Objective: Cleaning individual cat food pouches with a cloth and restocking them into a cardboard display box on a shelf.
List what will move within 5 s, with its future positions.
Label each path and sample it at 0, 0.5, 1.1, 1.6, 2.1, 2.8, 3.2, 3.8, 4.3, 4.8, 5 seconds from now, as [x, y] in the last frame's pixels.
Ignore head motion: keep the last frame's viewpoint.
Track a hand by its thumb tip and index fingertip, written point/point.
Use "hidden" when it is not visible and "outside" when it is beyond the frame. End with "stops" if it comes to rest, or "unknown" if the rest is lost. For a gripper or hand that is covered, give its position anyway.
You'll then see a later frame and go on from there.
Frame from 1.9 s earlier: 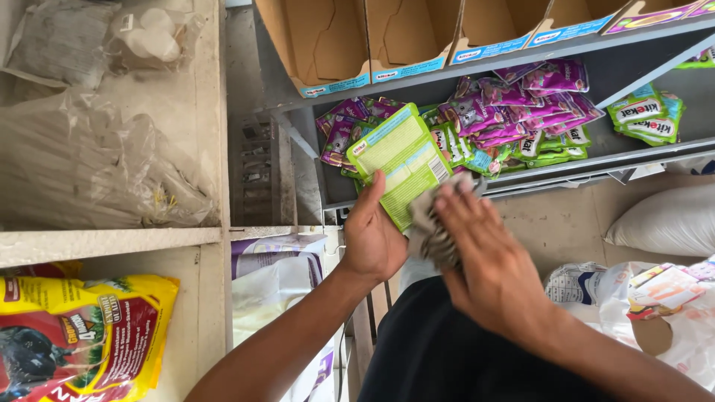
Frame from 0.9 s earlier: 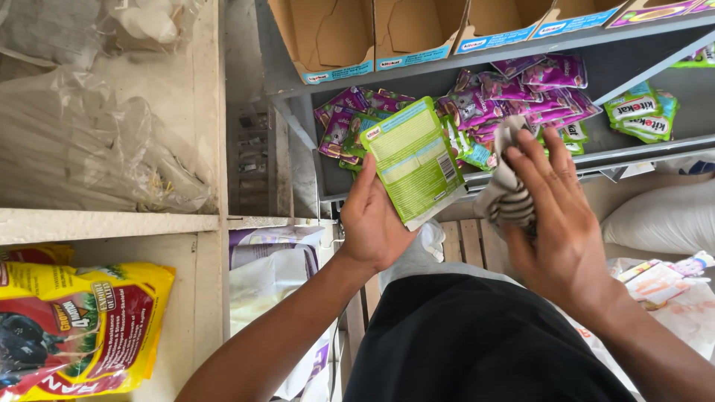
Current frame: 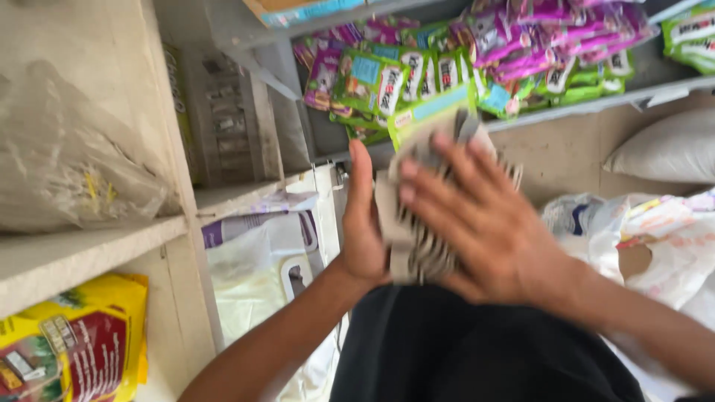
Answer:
green Kitekat cat food pouch: [436, 128] [414, 146] [433, 94] [459, 49] outside hidden outside outside outside outside outside
grey and black striped cloth: [430, 207] [443, 166] [478, 158] [525, 136] [499, 96] [383, 66] stops
left hand: [355, 152]/[433, 141] [346, 147]/[439, 130] [350, 112]/[385, 39] [392, 102]/outside unknown
right hand: [424, 260]/[407, 189] [433, 213]/[424, 121] [452, 179]/[453, 150] [503, 124]/[492, 67] [463, 110]/[468, 92] [399, 96]/[380, 3] [399, 94]/[382, 7] [400, 89]/[385, 9] [398, 93]/[382, 9] [395, 91]/[387, 10] [393, 95]/[385, 14]

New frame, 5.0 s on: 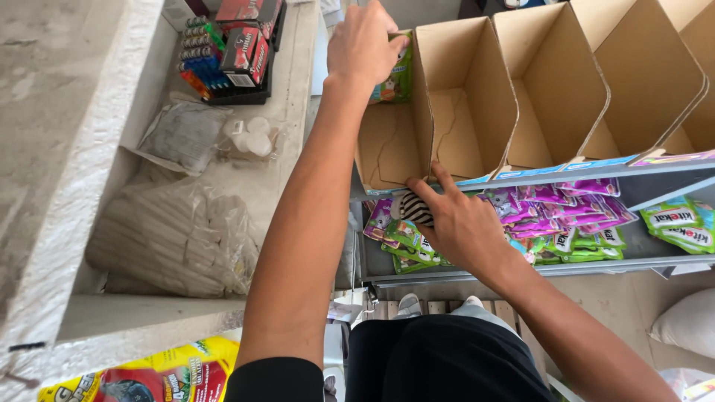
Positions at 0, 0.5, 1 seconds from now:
grey and black striped cloth: [413, 208] [433, 225] [511, 317]
left hand: [401, 45]/[388, 47] [394, 50]/[390, 45] [372, 137]/[377, 129]
right hand: [416, 224]/[414, 182] [437, 245]/[429, 177] [541, 283]/[514, 307]

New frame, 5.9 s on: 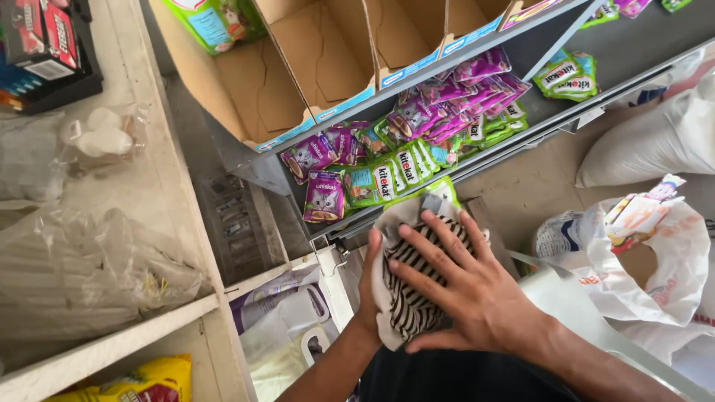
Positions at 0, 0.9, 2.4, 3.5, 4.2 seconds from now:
grey and black striped cloth: [419, 274] [445, 272] [420, 248] [410, 252] [409, 262]
green Kitekat cat food pouch: [422, 212] [424, 235] hidden [404, 209] [407, 210]
left hand: [382, 234]/[439, 220] [368, 254]/[446, 238] [353, 246]/[414, 218] [348, 247]/[412, 219] [348, 249]/[407, 219]
right hand: [410, 345]/[396, 259] [429, 304]/[443, 242] [415, 284]/[402, 227] [412, 294]/[396, 240] [411, 308]/[385, 256]

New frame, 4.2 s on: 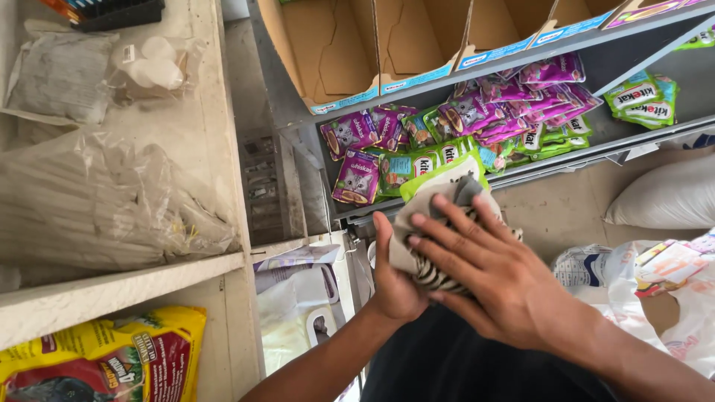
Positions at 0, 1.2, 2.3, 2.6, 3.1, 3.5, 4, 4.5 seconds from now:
grey and black striped cloth: [445, 240] [435, 239] [450, 224] [454, 227] [439, 231] [455, 223] [445, 260] [448, 234]
green Kitekat cat food pouch: [445, 190] [438, 184] [419, 198] [419, 197] [425, 189] [429, 183] [446, 202] [444, 201]
right hand: [437, 288]/[421, 229] [425, 284]/[408, 223] [443, 259]/[443, 199] [444, 260]/[444, 199] [435, 280]/[423, 222] [447, 253]/[445, 196] [448, 284]/[443, 223] [443, 268]/[435, 208]

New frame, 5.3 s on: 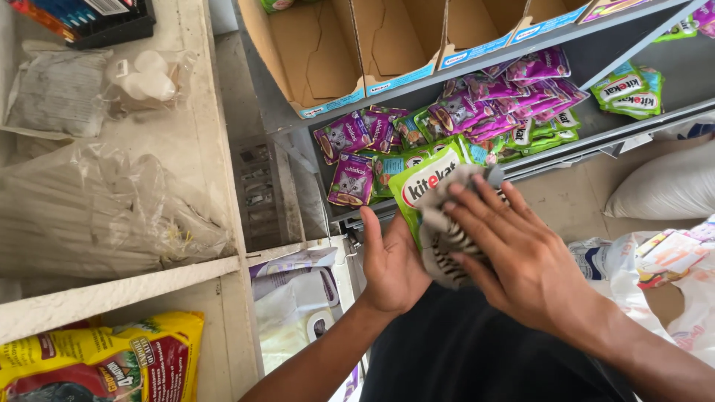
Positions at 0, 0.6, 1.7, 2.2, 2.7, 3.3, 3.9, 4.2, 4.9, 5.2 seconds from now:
grey and black striped cloth: [456, 229] [456, 241] [452, 246] [447, 229] [445, 244] [453, 240] [458, 237] [450, 244] [458, 239] [450, 242]
left hand: [362, 212]/[442, 190] [366, 213]/[442, 191] [367, 215]/[441, 195] [360, 211]/[437, 186] [355, 201]/[433, 184] [374, 202]/[444, 191] [376, 204]/[450, 191] [373, 205]/[450, 193] [357, 203]/[440, 185] [358, 202]/[441, 181]
right hand: [455, 268]/[447, 212] [454, 276]/[445, 216] [451, 291]/[432, 239] [453, 267]/[433, 219] [453, 284]/[435, 235] [456, 278]/[442, 226] [463, 276]/[445, 224] [454, 287]/[435, 234] [458, 280]/[449, 227] [458, 287]/[444, 235]

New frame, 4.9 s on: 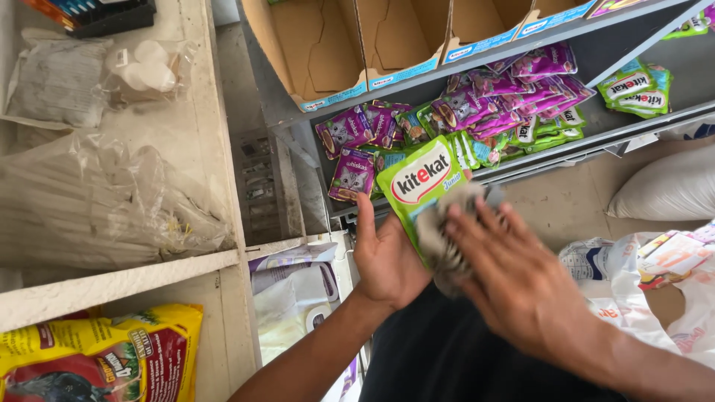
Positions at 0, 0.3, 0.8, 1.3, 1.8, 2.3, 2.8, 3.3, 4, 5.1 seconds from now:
grey and black striped cloth: [458, 237] [450, 239] [461, 226] [449, 255] [470, 225] [457, 238] [455, 253] [470, 224] [457, 248] [466, 225]
green Kitekat cat food pouch: [428, 192] [426, 189] [427, 190] [430, 192] [412, 190] [410, 183] [415, 185] [413, 192] stops
left hand: [357, 197]/[442, 181] [358, 196]/[443, 177] [363, 198]/[441, 187] [359, 195]/[444, 173] [380, 189]/[431, 169] [369, 187]/[418, 159] [371, 190]/[427, 165] [374, 189]/[427, 165] [372, 191]/[424, 168] [372, 188]/[426, 156]
right hand: [457, 278]/[450, 225] [457, 285]/[445, 232] [456, 276]/[441, 224] [455, 302]/[429, 255] [477, 275]/[470, 220] [464, 289]/[449, 237] [457, 295]/[445, 243] [469, 271]/[458, 221] [462, 289]/[446, 239] [465, 275]/[452, 224]

